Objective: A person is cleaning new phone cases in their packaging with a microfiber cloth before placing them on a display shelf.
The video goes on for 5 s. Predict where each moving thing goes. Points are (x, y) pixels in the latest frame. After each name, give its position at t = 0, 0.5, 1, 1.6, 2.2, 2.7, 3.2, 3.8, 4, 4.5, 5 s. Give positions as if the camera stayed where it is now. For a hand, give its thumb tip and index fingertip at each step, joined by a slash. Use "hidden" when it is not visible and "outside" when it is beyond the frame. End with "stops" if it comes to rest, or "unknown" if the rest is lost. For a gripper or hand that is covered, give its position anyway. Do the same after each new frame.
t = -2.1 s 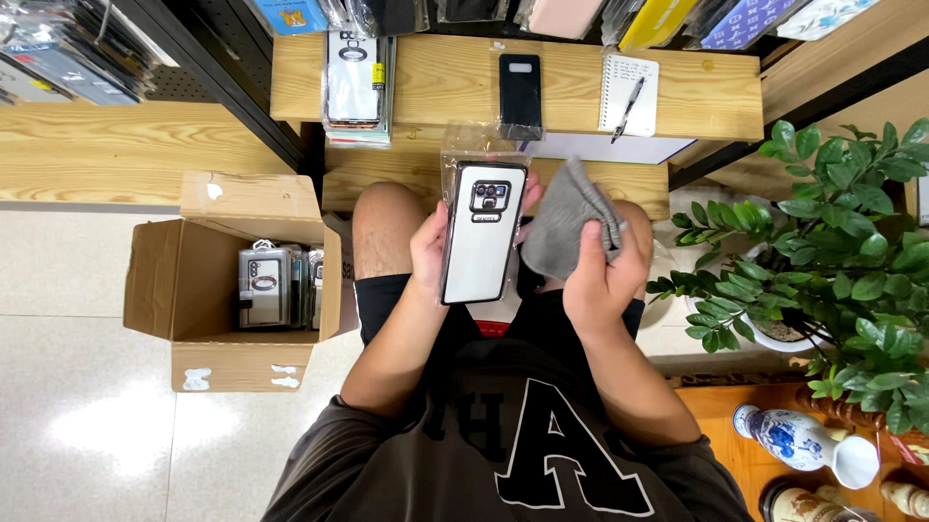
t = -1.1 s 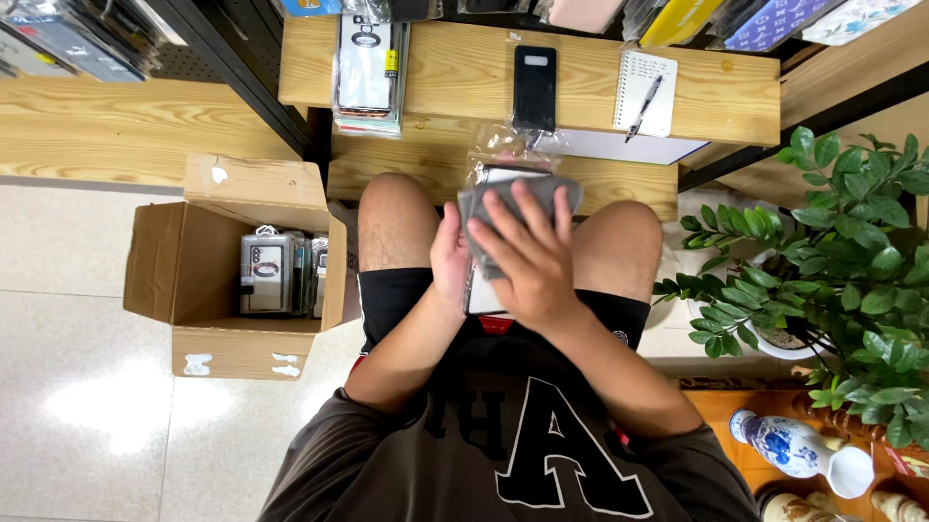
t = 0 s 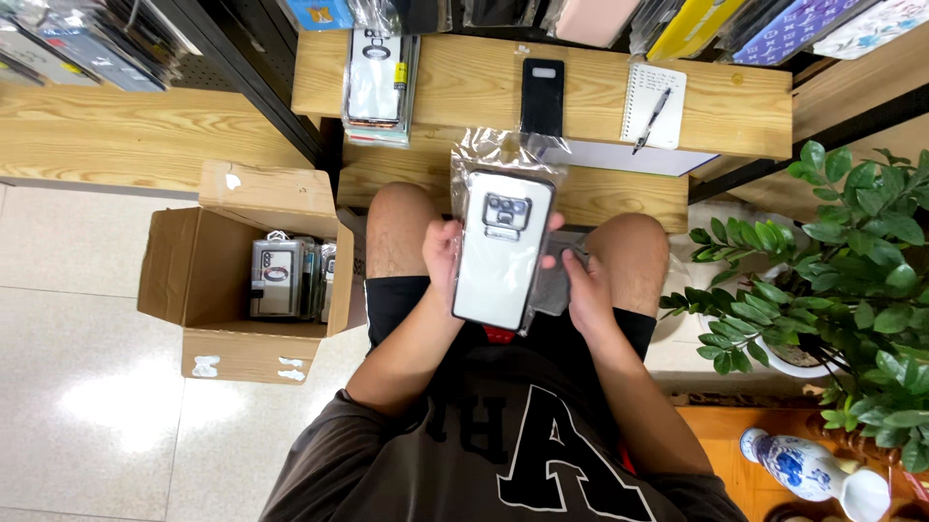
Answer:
gray microfiber cloth: (553, 276) (533, 289) (528, 286) (522, 282) (535, 258) (543, 158) (537, 163) (547, 165) (549, 163) (541, 174) (537, 195)
bagged clear phone case with black rim: (501, 248) (544, 206) (520, 205) (528, 182) (515, 154) (544, 95) stops
bagged phone case with ring and yellow sticker: (374, 77) (374, 77) (374, 77) (374, 77) (374, 77) (374, 77) (374, 77) (374, 77) (368, 69) (382, 92) (482, 150)
left hand: (450, 227)/(520, 186) (514, 225)/(533, 163) (493, 173)/(514, 158) (510, 168)/(502, 141) (495, 146)/(483, 129) (515, 187)/(508, 170) (525, 206)/(519, 194) (443, 155)/(435, 154) (369, 106)/(355, 133) (379, 135)/(369, 139) (481, 212)/(460, 197)
right hand: (565, 248)/(559, 250) (536, 261)/(528, 259) (524, 266)/(523, 266) (527, 260)/(530, 251) (550, 231)/(543, 222) (556, 129)/(555, 136) (549, 135)/(555, 135) (560, 140)/(566, 137) (562, 142)/(566, 142) (552, 147)/(551, 150) (546, 162)/(543, 162)

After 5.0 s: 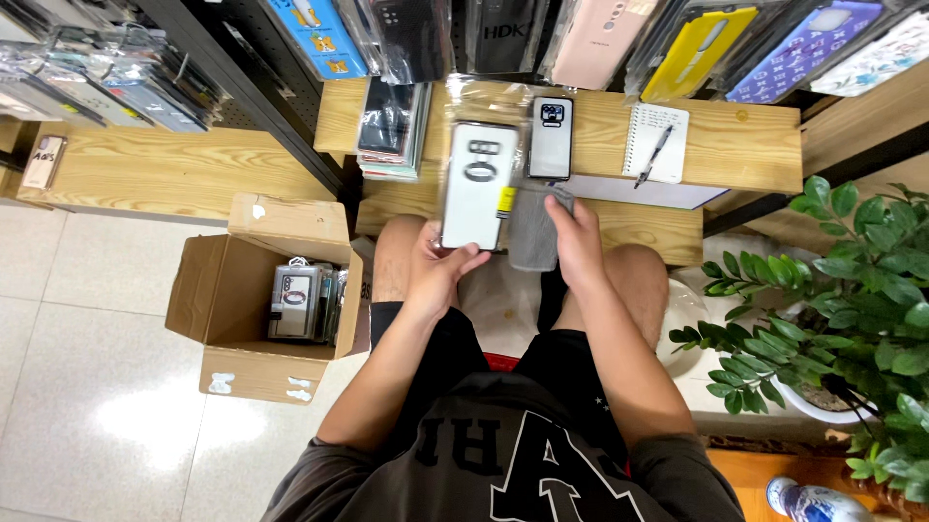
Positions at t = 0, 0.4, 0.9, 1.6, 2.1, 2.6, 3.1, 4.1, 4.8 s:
gray microfiber cloth: (536, 229) (555, 298) (549, 324) (508, 259) (503, 266) (483, 326) (562, 253) (479, 326) (490, 326)
bagged phone case with ring and yellow sticker: (478, 187) (540, 231) (508, 262) (516, 285) (509, 294) (480, 263) (510, 279) (477, 278) (493, 245)
left hand: (478, 245)/(458, 230) (524, 295)/(515, 263) (494, 271)/(502, 233) (501, 308)/(516, 249) (443, 265)/(518, 262) (450, 250)/(496, 225) (493, 271)/(493, 213) (438, 233)/(466, 219) (475, 246)/(482, 215)
right hand: (544, 198)/(542, 198) (556, 258)/(552, 265) (543, 283)/(545, 283) (464, 315)/(483, 260) (464, 322)/(482, 254) (461, 348)/(447, 324) (565, 263)/(565, 237) (471, 339)/(442, 313) (478, 332)/(458, 316)

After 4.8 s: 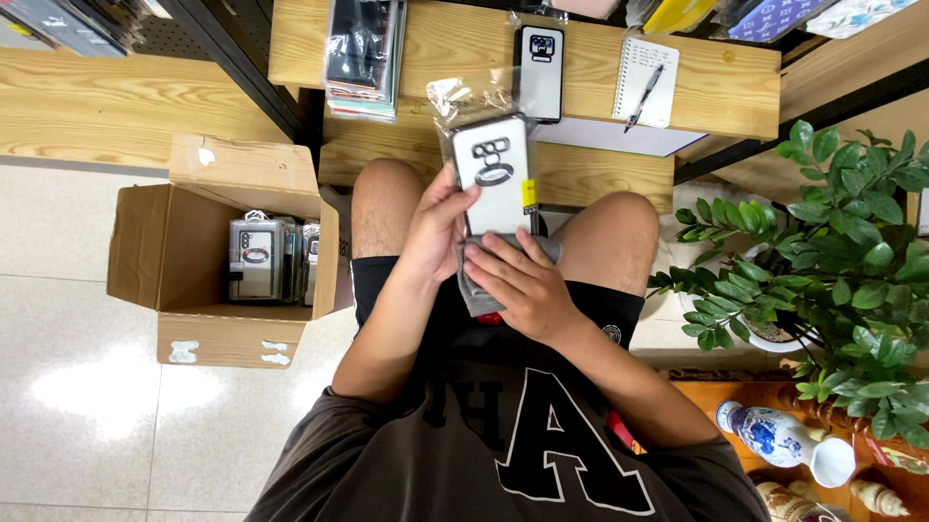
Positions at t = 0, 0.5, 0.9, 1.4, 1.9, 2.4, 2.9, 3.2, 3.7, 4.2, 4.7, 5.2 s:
gray microfiber cloth: (496, 276) (600, 190) (534, 224) (546, 240) (512, 201) (514, 233) (566, 207) (559, 213) (567, 201) (508, 255) (505, 219) (476, 287)
bagged phone case with ring and yellow sticker: (496, 188) (512, 205) (488, 205) (480, 188) (479, 200) (429, 176) (459, 193) (465, 205) (469, 207) (437, 185) (474, 213) (454, 185)
left hand: (476, 190)/(482, 156) (495, 212)/(499, 174) (471, 210)/(469, 170) (476, 201)/(471, 168) (489, 214)/(486, 186) (424, 185)/(417, 149) (469, 202)/(443, 160) (498, 215)/(488, 187) (503, 222)/(490, 199) (473, 196)/(461, 177) (454, 216)/(468, 184) (405, 164)/(478, 147)
right hand: (483, 282)/(462, 266) (603, 202)/(613, 165) (537, 230)/(542, 197) (543, 237)/(545, 208) (512, 208)/(516, 175) (532, 228)/(533, 207) (570, 204)/(589, 185) (548, 216)/(563, 201) (554, 213)/(576, 184) (516, 252)/(530, 226) (509, 215)/(496, 188) (475, 292)/(451, 276)

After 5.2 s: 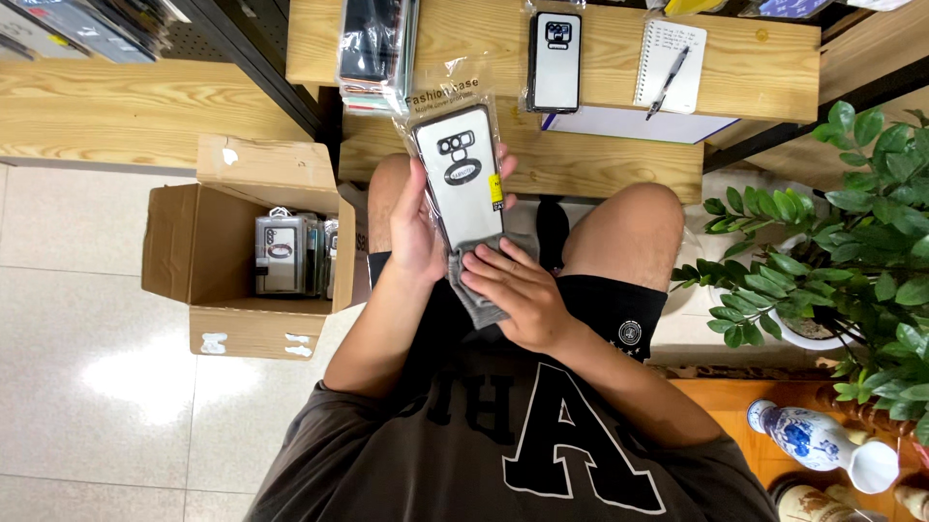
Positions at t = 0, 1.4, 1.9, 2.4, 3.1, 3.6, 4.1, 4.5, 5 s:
gray microfiber cloth: (486, 283) (481, 307) (483, 232) (510, 209) (495, 238) (586, 189) (496, 250) (556, 221) (541, 245)
bagged phone case with ring and yellow sticker: (463, 180) (478, 210) (491, 237) (504, 264) (513, 269) (521, 273) (498, 297) (517, 275) (513, 272)
left hand: (413, 160)/(486, 141) (457, 189)/(460, 144) (509, 248)/(522, 173) (505, 256)/(527, 200) (507, 270)/(535, 245) (515, 269)/(544, 198) (509, 270)/(533, 206) (508, 272)/(529, 204) (509, 255)/(536, 191)
right hand: (484, 288)/(460, 271) (483, 315)/(466, 296) (478, 263)/(461, 225) (523, 221)/(506, 194) (483, 270)/(472, 223) (597, 169)/(573, 164) (487, 280)/(463, 238) (548, 238)/(556, 197) (542, 260)/(546, 224)

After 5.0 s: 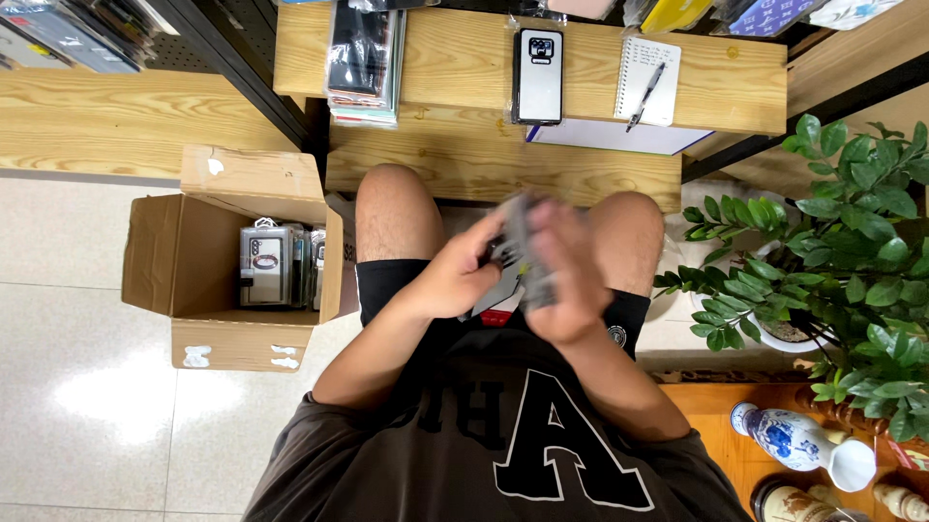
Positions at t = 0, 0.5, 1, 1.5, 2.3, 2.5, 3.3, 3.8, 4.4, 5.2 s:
gray microfiber cloth: (528, 251) (536, 223) (564, 213) (538, 213) (484, 280) (488, 260) (575, 182) (479, 267) (576, 179) (500, 254)
bagged phone case with ring and yellow sticker: (501, 278) (507, 269) (510, 261) (493, 221) (483, 208) (492, 215) (469, 214) (468, 216) (488, 233) (441, 209)
left hand: (497, 262)/(523, 200) (496, 277)/(525, 231) (498, 260)/(488, 178) (463, 201)/(502, 187) (411, 193)/(477, 167) (416, 196)/(491, 179) (429, 191)/(477, 176) (420, 203)/(476, 187) (449, 212)/(482, 187) (404, 213)/(443, 177)
right hand: (530, 265)/(533, 231) (540, 230)/(532, 192) (565, 196)/(553, 215) (556, 193)/(544, 202) (468, 306)/(448, 273) (476, 306)/(453, 247) (588, 189)/(573, 174) (483, 315)/(466, 255) (582, 184)/(574, 180) (500, 260)/(506, 226)

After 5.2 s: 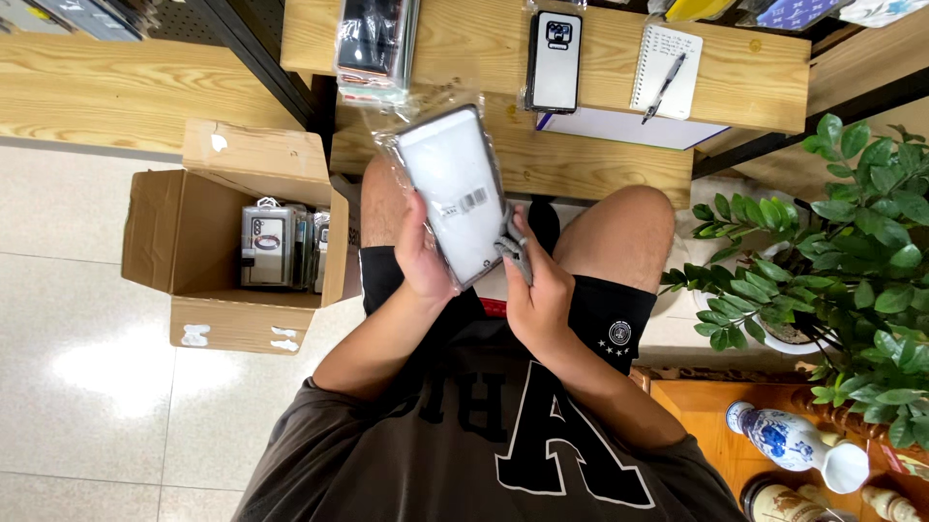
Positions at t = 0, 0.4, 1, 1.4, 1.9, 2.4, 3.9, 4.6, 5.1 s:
gray microfiber cloth: (512, 245) (554, 201) (529, 239) (479, 251) (511, 169) (461, 286) (528, 192) (505, 201) (475, 238)
bagged phone case with ring and yellow sticker: (454, 196) (516, 227) (473, 192) (491, 200) (505, 238) (471, 188) (505, 243) (494, 244) (492, 272)
left hand: (416, 198)/(458, 163) (501, 241)/(508, 184) (436, 175)/(488, 164) (418, 182)/(474, 138) (500, 216)/(504, 159) (433, 168)/(453, 131) (502, 253)/(509, 177) (508, 249)/(530, 226) (510, 239)/(532, 191)
right hand: (512, 251)/(520, 217) (543, 203)/(562, 174) (530, 251)/(521, 226) (483, 290)/(458, 245) (516, 182)/(508, 149) (490, 289)/(460, 269) (532, 209)/(527, 179) (512, 206)/(504, 181) (503, 244)/(487, 212)

